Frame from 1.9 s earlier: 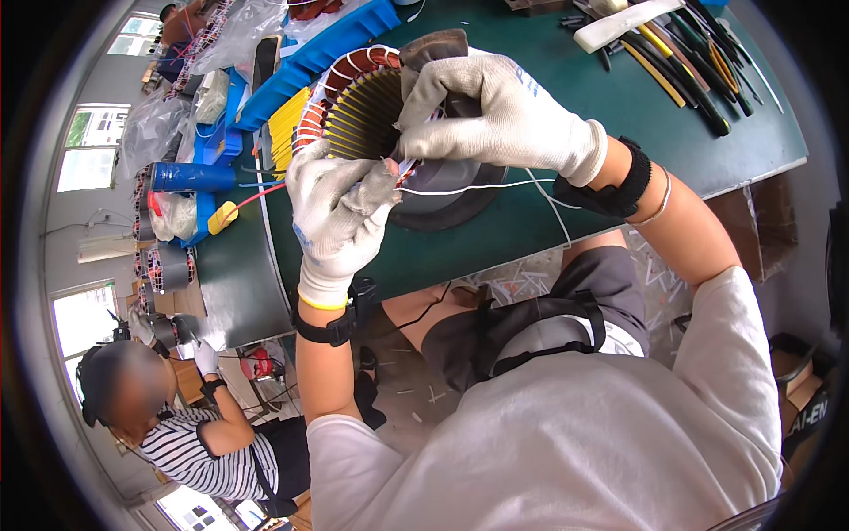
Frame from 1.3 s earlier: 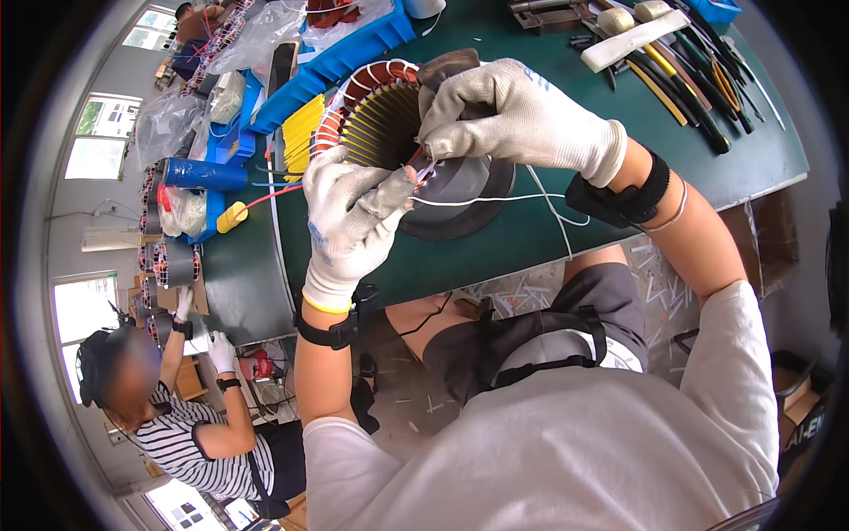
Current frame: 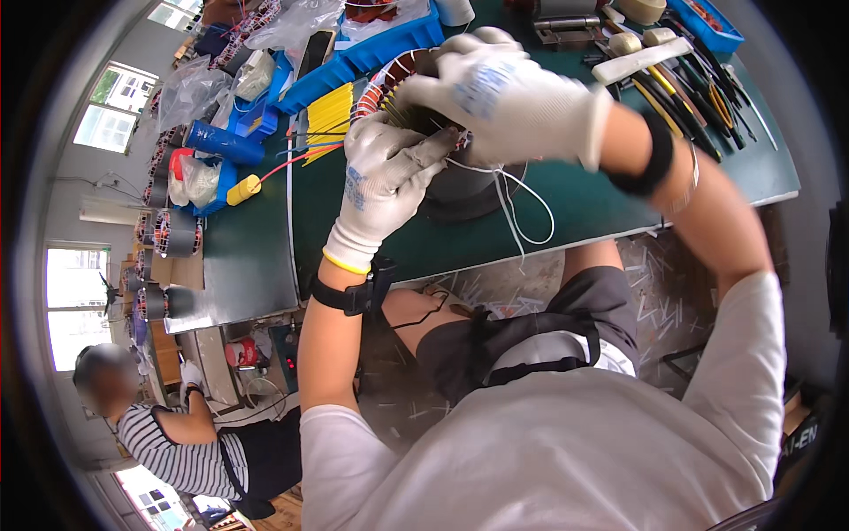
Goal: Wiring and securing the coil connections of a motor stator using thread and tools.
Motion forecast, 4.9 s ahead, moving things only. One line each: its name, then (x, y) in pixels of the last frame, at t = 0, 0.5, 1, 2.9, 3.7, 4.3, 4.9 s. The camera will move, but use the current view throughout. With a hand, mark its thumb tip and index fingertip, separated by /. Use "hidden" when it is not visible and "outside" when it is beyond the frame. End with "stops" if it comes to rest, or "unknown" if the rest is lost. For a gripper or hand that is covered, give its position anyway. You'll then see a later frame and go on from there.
white lacing thread: (511, 192) (493, 128) (582, 169) (512, 176) (474, 220) (493, 206) (480, 204)
left hand: (438, 163)/(456, 142) (443, 162)/(460, 137) (445, 163)/(465, 138) (449, 161)/(428, 133) (457, 152)/(444, 107) (456, 156)/(448, 125) (441, 165)/(460, 139)
right hand: (477, 138)/(434, 103) (551, 150)/(528, 146) (760, 224)/(765, 200) (486, 144)/(460, 119) (474, 148)/(484, 150) (480, 133)/(460, 114) (480, 147)/(484, 112)

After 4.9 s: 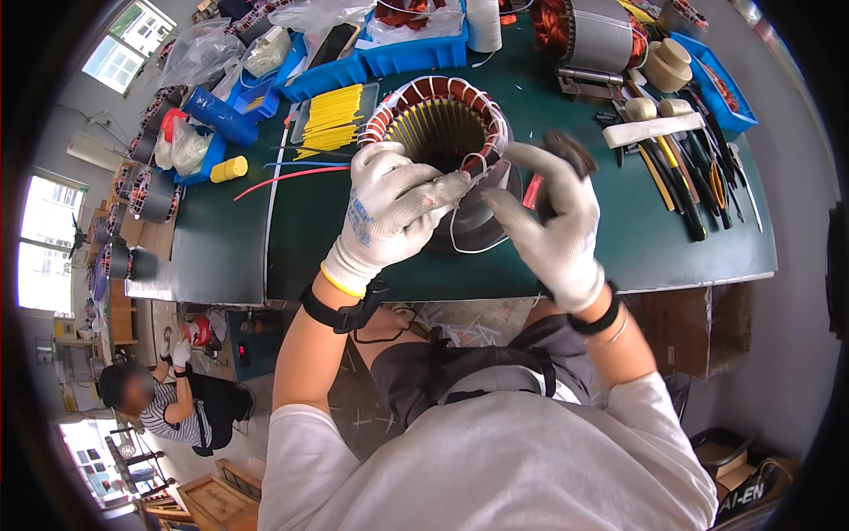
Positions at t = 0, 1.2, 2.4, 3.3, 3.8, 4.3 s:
white lacing thread: (471, 250) (467, 227) (498, 227) (492, 220) (470, 195) (505, 241)
left hand: (440, 201)/(467, 183) (444, 204)/(466, 190) (443, 200)/(477, 183) (450, 193)/(466, 171) (457, 196)/(454, 132) (464, 191)/(360, 83)
right hand: (484, 195)/(497, 161) (473, 253)/(477, 227) (536, 185)/(503, 192) (528, 222)/(506, 193) (486, 240)/(473, 223) (491, 184)/(448, 155)

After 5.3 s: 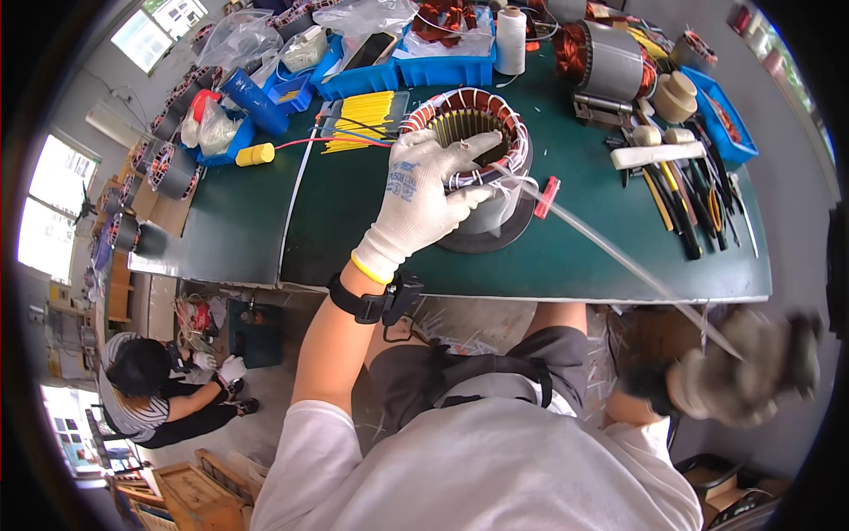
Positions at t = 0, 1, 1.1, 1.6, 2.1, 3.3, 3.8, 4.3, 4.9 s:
motor stator with copper windings: (470, 157) (468, 156) (469, 154) (468, 155) (480, 157) (470, 149) (462, 141) (476, 156) (473, 156)
white lacing thread: (604, 246) (514, 208) (511, 209) (525, 224) (496, 218) (524, 281) (512, 250) (512, 223) (546, 220)
left hand: (490, 189)/(498, 138) (490, 185)/(507, 159) (484, 184)/(509, 166) (480, 196)/(507, 197) (487, 192)/(494, 151) (490, 186)/(482, 171) (489, 186)/(449, 132) (495, 182)/(449, 127) (495, 184)/(482, 170)
right hand: (766, 384)/(756, 374) (520, 220)/(531, 192) (527, 234)/(524, 211) (559, 253)/(546, 263) (499, 279)/(484, 279) (501, 218)/(494, 203) (516, 200)/(475, 160) (537, 102)/(521, 75) (623, 269)/(596, 250)

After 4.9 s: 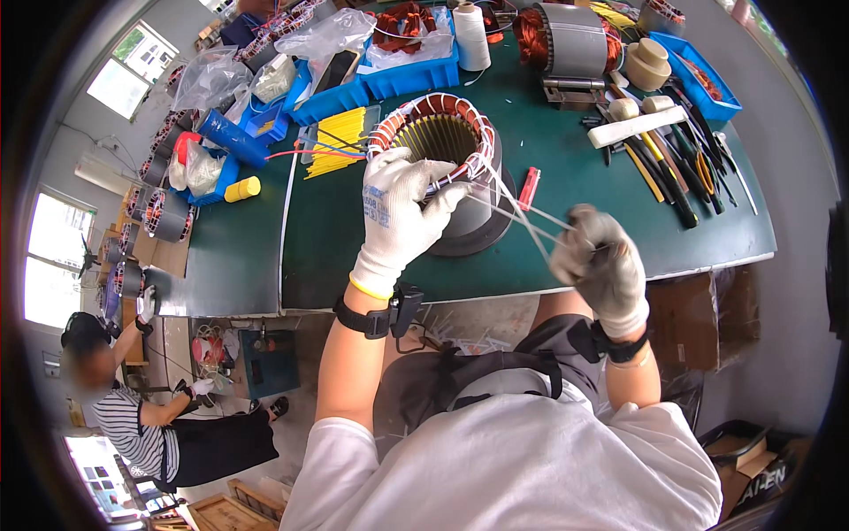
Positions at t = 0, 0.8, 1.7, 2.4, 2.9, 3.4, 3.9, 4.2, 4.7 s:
white lacing thread: (520, 215) (493, 221) (483, 285) (472, 222) (477, 217) (480, 214) (498, 219) (473, 205) (522, 212)
left hand: (467, 186)/(452, 175) (472, 184)/(464, 139) (450, 191)/(473, 181) (463, 190)/(465, 160) (473, 188)/(457, 175) (461, 187)/(448, 174) (470, 186)/(332, 155) (462, 175)/(329, 154) (465, 189)/(454, 133)
right hand: (606, 254)/(577, 237) (487, 199)/(504, 171) (485, 222)/(458, 227) (474, 275)/(459, 275) (496, 271)/(483, 265) (515, 215)/(498, 183) (488, 176)/(451, 148) (498, 124)/(486, 85) (597, 270)/(574, 254)

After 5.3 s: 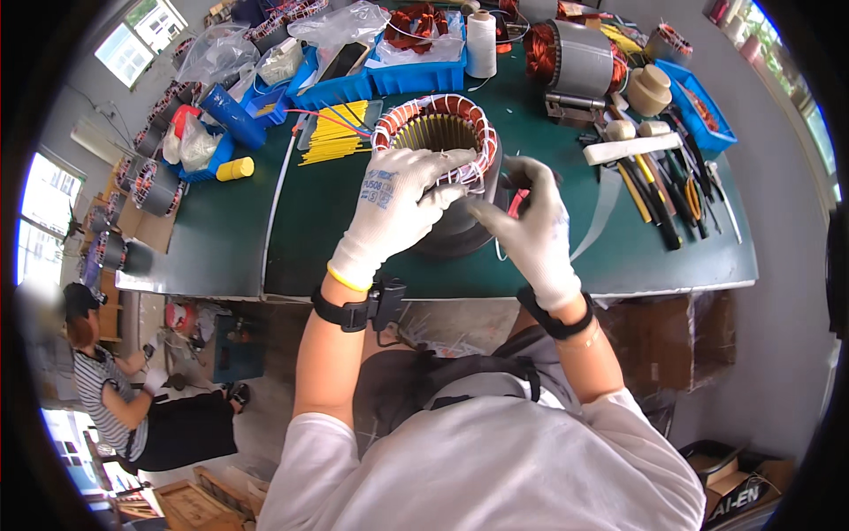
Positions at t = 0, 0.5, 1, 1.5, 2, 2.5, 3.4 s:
white lacing thread: (499, 239) (478, 207) (481, 260) (488, 253) (478, 214) (495, 228) (486, 218)
left hand: (459, 193)/(469, 154) (463, 194)/(459, 172) (454, 192)/(454, 176) (453, 194)/(456, 171) (460, 195)/(459, 174) (439, 197)/(447, 174) (441, 195)/(446, 173)
right hand: (493, 204)/(519, 165) (481, 236)/(488, 214) (489, 224)/(471, 214) (501, 223)/(480, 234) (482, 255)/(467, 256) (557, 210)/(537, 190) (493, 149)/(486, 134)

